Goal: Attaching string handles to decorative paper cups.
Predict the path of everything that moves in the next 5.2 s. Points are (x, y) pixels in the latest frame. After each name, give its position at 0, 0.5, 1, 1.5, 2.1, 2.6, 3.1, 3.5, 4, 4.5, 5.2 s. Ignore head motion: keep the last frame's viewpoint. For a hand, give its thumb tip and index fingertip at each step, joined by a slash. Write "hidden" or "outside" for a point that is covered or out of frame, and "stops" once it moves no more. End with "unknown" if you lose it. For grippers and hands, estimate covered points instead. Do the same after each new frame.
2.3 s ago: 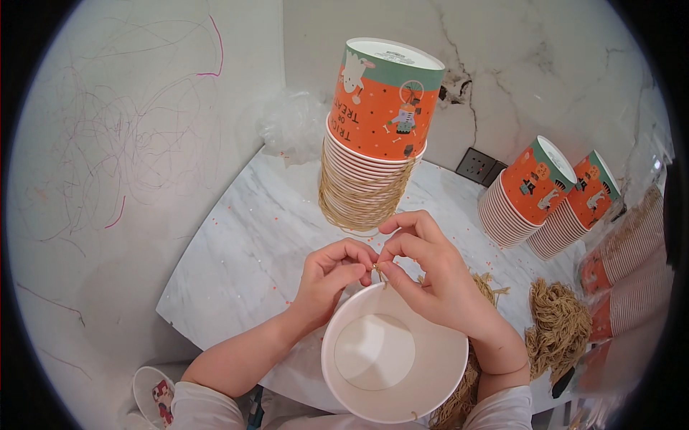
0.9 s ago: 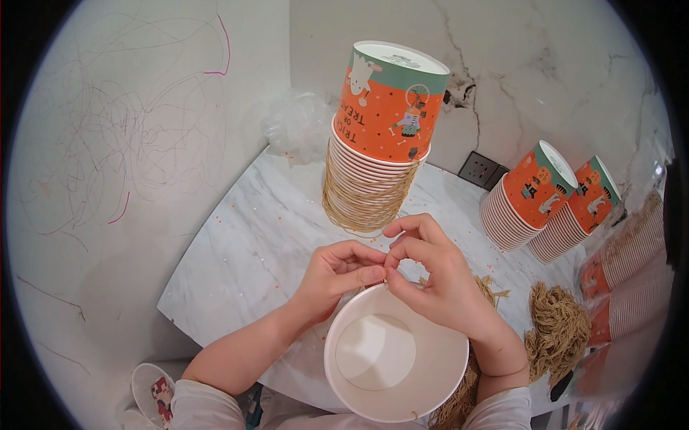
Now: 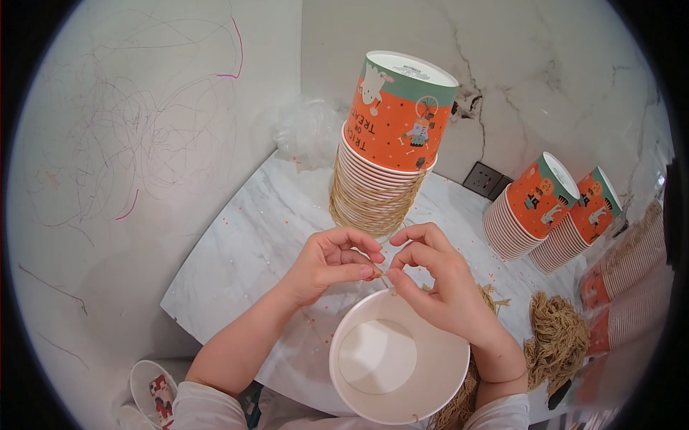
tan string handle: (379, 271) (381, 274) (384, 276) (381, 272) (383, 272) (387, 280) (382, 282) (383, 280) (381, 274) (385, 279) (388, 290)
left hand: (366, 271)/(373, 247) (371, 270)/(371, 243) (372, 272)/(377, 264) (369, 267)/(374, 263) (368, 267)/(373, 258) (380, 280)/(382, 278) (374, 282)/(373, 281) (375, 282)/(377, 279) (379, 279)/(376, 275) (378, 281)/(373, 280) (375, 285)/(371, 281)
right hand: (395, 279)/(401, 272) (389, 283)/(394, 277) (395, 282)/(399, 278) (396, 283)/(400, 278) (396, 284)/(401, 277) (396, 284)/(401, 279) (391, 291)/(394, 286) (395, 285)/(401, 279) (392, 275)/(395, 269) (389, 280)/(395, 275) (392, 285)/(393, 291)

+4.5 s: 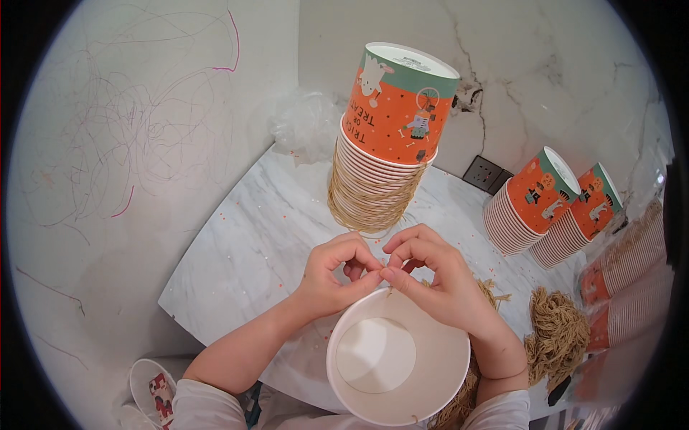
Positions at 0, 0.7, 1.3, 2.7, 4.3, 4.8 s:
orange Halloween paper cup: (398, 355) (401, 360) (400, 352) (387, 329) (329, 29) (392, 41)
left hand: (379, 276)/(374, 275) (375, 280)/(372, 276) (344, 261)/(344, 263) (359, 251)/(361, 246) (284, 190)/(338, 178) (290, 199)/(325, 196)
right hand: (390, 276)/(396, 270) (393, 281)/(394, 286) (387, 278)/(392, 285) (461, 356)/(453, 348) (387, 135)/outside (392, 39)/outside

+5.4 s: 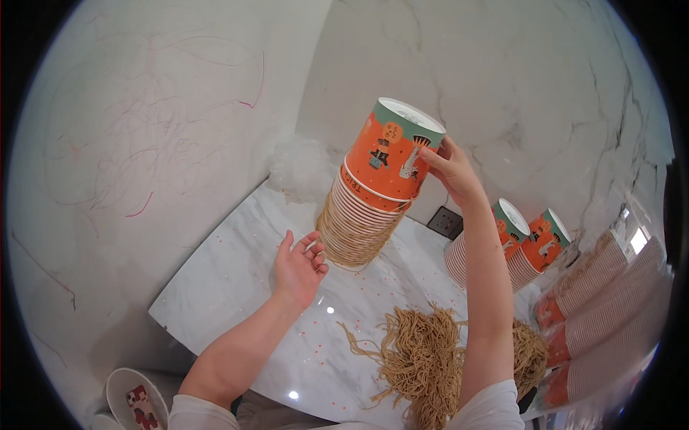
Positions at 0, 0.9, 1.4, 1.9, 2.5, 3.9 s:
right hand: (420, 149)/(423, 131) (417, 159)/(416, 140) (418, 158)/(416, 140) (417, 161)/(413, 142) (416, 159)/(415, 140) (412, 195)/(440, 168)

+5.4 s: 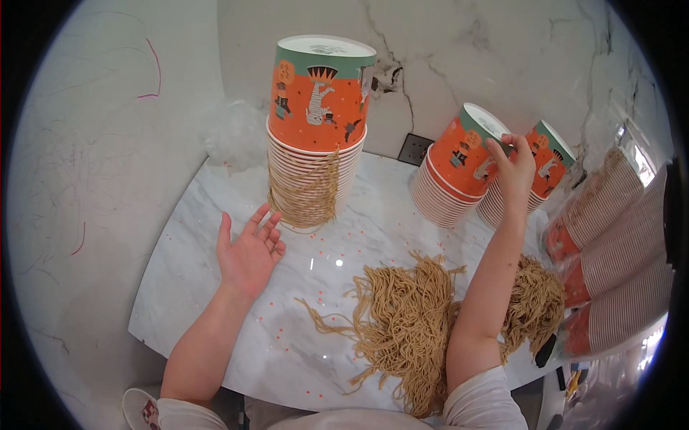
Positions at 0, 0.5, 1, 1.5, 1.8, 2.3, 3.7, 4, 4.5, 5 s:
orange Halloween paper cup: (469, 150) (449, 138) (511, 74) (367, 227) (355, 248) (357, 260) (339, 231) (335, 230) (332, 237) (341, 245)
stack of orange paper cups: (447, 193) (425, 191) (435, 160) stops
left hand: (227, 211)/(266, 206) (227, 212)/(266, 206) (234, 213)/(270, 208) (298, 272)/(324, 250) (307, 265)/(316, 237) (306, 267)/(317, 242) (320, 290)/(325, 249) (332, 297)/(333, 255) (318, 281)/(318, 239) (317, 288)/(323, 246)
right hand: (491, 141)/(505, 144) (475, 130)/(488, 131) (553, 128)/(561, 133) (457, 254)/(472, 214) (560, 156)/(552, 136) (560, 207)/(552, 204) (469, 154)/(448, 159) (369, 212)/(388, 187) (379, 244)/(405, 215) (395, 251)/(419, 229)

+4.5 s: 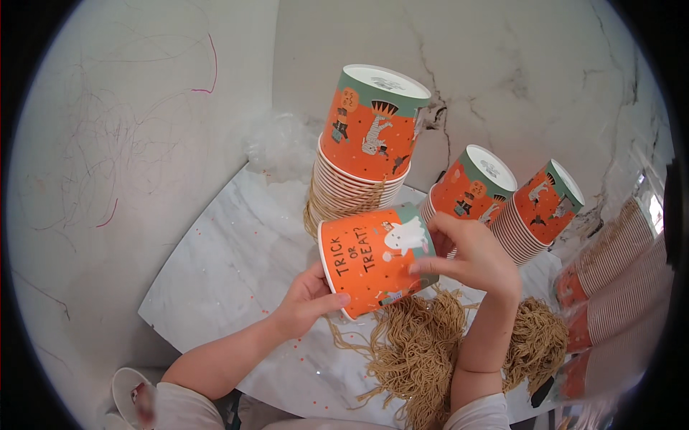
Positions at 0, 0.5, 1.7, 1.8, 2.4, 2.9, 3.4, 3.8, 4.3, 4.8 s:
orange Halloween paper cup: (376, 259) (382, 268) (388, 263) (386, 264) (380, 254) (334, 248) (328, 247) (329, 247) (349, 263) (398, 282)
tan string handle: hidden hidden hidden hidden hidden hidden hidden (403, 285) (418, 291) (416, 250)
left hand: (347, 298)/(351, 260) (346, 304)/(356, 266) (357, 321)/(366, 287) (358, 319)/(366, 285) (348, 316)/(358, 300) (311, 298)/(334, 281) (318, 297)/(345, 283) (323, 304)/(339, 290) (310, 295)/(310, 292) (404, 265)/(401, 247)
right hand: (411, 272)/(436, 248) (424, 279)/(447, 263) (425, 273)/(452, 262) (429, 282)/(455, 265) (434, 283)/(450, 268) (411, 283)/(414, 274) (401, 303)/(402, 288) (408, 279)/(410, 273) (416, 278)/(421, 271) (447, 260)/(449, 251)

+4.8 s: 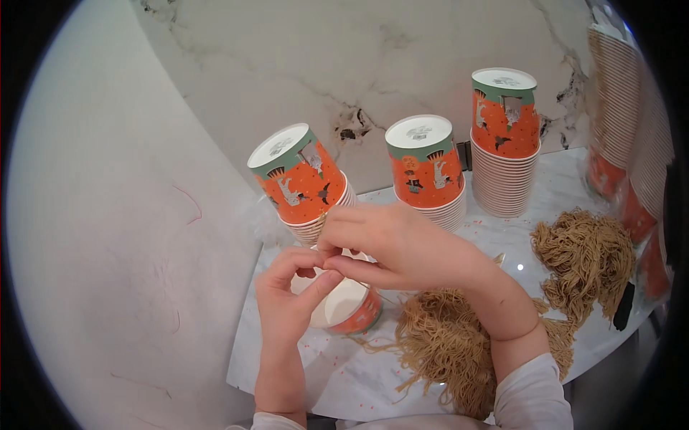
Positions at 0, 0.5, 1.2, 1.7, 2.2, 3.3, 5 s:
orange Halloween paper cup: (344, 301) (344, 301) (344, 301) (344, 301) (344, 301) (344, 301) (344, 271)
tan string handle: (326, 264) (337, 279) (291, 217) (323, 209) (334, 256) (398, 272) (329, 243)
left hand: (339, 276)/(329, 264) (302, 260)/(295, 255) (221, 241)/(222, 239) (236, 235)/(239, 239) (318, 246)/(312, 240) (355, 265)/(348, 257) (326, 267)/(327, 232)
right hand: (339, 264)/(344, 255) (328, 274)/(323, 252) (357, 195)/(350, 183) (411, 147)/(418, 143) (325, 269)/(325, 234) (346, 218)/(350, 212) (345, 240)/(346, 233)

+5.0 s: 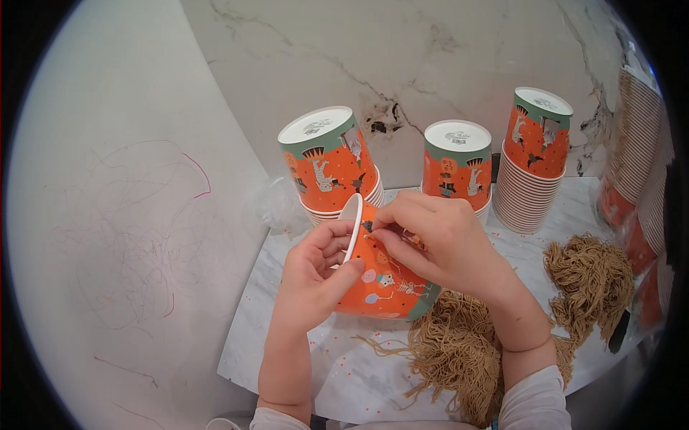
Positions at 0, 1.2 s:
orange Halloween paper cup: (380, 269) (371, 309)
left hand: (360, 262)/(363, 224) (359, 266)/(355, 260)
right hand: (387, 236)/(391, 228) (390, 258)/(386, 248)

